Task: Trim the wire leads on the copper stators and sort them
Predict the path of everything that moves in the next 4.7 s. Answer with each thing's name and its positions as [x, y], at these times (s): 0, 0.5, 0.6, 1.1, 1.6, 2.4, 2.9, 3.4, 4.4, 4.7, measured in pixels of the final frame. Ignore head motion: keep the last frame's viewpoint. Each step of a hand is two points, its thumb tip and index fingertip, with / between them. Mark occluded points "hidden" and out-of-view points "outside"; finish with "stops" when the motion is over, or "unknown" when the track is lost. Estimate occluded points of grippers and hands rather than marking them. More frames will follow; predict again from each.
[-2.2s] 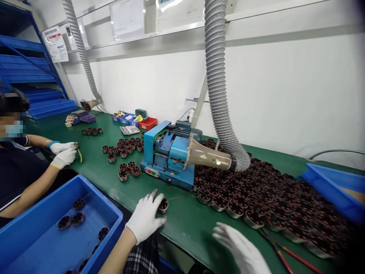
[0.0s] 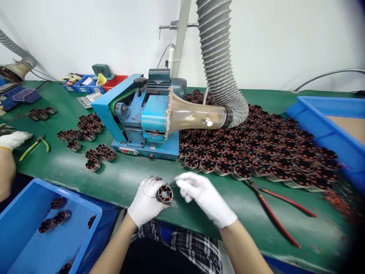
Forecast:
copper-wound stator: [165, 195] [165, 195] [165, 196] [165, 195] [166, 196] [176, 205] [176, 194] [172, 203] [174, 199] [170, 211]
left hand: [170, 205]/[168, 186] [171, 207]/[171, 188] [171, 210]/[170, 189] [170, 205]/[166, 189] [170, 207]/[166, 188] [174, 218]/[180, 200] [170, 207]/[174, 195] [182, 215]/[177, 193] [172, 209]/[174, 201] [164, 207]/[173, 194]
right hand: [180, 181]/[177, 179] [167, 171]/[165, 174] [181, 154]/[176, 158] [174, 190]/[175, 198] [182, 179]/[179, 181] [187, 199]/[190, 213] [195, 202]/[190, 210] [210, 216]/[204, 193] [195, 206]/[191, 215] [178, 212]/[184, 224]

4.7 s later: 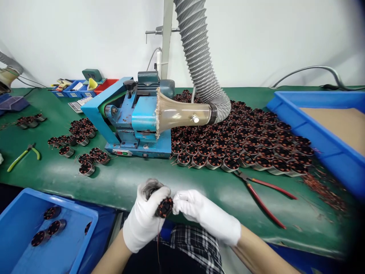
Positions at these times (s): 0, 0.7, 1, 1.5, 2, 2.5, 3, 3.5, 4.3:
copper-wound stator: [164, 207] [160, 196] [161, 195] [162, 197] [161, 196] [161, 197] [167, 198] [169, 194] [165, 207]
left hand: [159, 205]/[166, 190] [164, 206]/[165, 184] [162, 209]/[158, 178] [166, 212]/[164, 188] [168, 210]/[166, 191] [166, 209]/[165, 189] [168, 213]/[173, 196] [164, 208]/[168, 199] unknown
right hand: [172, 207]/[178, 218] [196, 186]/[189, 189] [172, 190]/[162, 184] [182, 185]/[176, 187] [186, 196]/[175, 199] [173, 200]/[169, 189] [178, 193]/[181, 206] [181, 195]/[187, 210] [191, 208]/[178, 206]

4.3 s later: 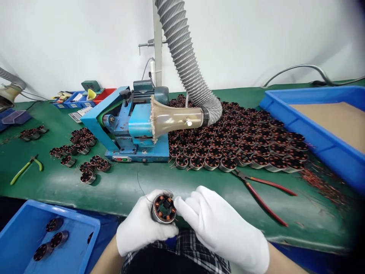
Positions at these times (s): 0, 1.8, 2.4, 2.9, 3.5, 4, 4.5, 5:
copper-wound stator: [164, 209] [168, 206] [163, 201] [171, 203] [173, 207] stops
red-handled cutting pliers: [253, 184] [253, 184] [253, 184] [228, 203] [190, 230] [190, 229] [190, 229] [199, 226]
right hand: [187, 208]/[176, 207] [168, 208]/[163, 204] [234, 181]/[234, 178] unknown

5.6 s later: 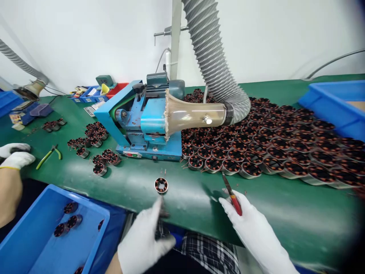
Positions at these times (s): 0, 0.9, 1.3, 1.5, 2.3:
copper-wound stator: [161, 186] [174, 206] [175, 206] [172, 202] [191, 196]
red-handled cutting pliers: [233, 199] [196, 232] [194, 230] [193, 229] outside
left hand: [165, 233]/[160, 196] [176, 205]/[177, 206] [175, 206]/[177, 208] [174, 204]/[175, 206] [189, 203]/[196, 197]
right hand: [223, 200]/[225, 196] [189, 238]/[190, 245] [183, 228]/[188, 240] [184, 230]/[185, 236] [321, 199]/[319, 201]

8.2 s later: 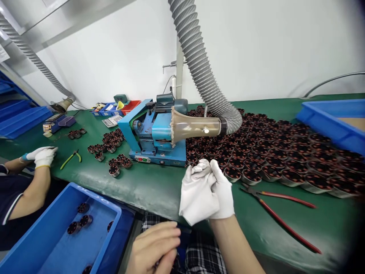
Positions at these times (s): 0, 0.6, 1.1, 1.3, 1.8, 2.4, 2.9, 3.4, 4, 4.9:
copper-wound stator: [114, 171] [114, 171] [114, 171] [115, 171] [140, 184] [174, 200] [174, 201] [173, 198] stops
right hand: [213, 159]/[206, 163] [142, 206]/[140, 195] [125, 252]/[125, 250] [141, 217]/[137, 212] [174, 214]/[172, 192] [170, 210]/[179, 176] [199, 174]/[198, 170] [176, 189]/[174, 189] [178, 206]/[173, 201] [186, 204]/[179, 195]

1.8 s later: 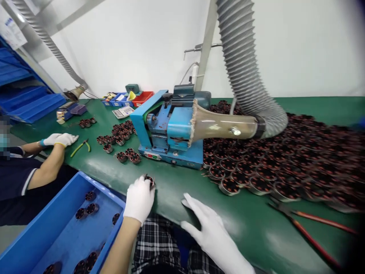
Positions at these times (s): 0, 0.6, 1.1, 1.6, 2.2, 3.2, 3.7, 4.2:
copper-wound stator: [149, 183] [187, 207] [186, 207] [186, 204] [182, 203] [185, 205] [192, 206] [195, 206]
left hand: [151, 185]/[150, 183] [158, 188]/[160, 184] [192, 221]/[190, 194] [191, 217]/[189, 190] [190, 217]/[184, 184] [205, 228]/[188, 178] [193, 211]/[202, 200] [198, 211]/[200, 213]
right hand: [186, 222]/[184, 197] [182, 218]/[193, 180] [224, 185]/[221, 178] [190, 195]/[187, 194] [191, 214]/[185, 207] [201, 214]/[193, 202] [197, 207]/[199, 220] [219, 210]/[217, 206]

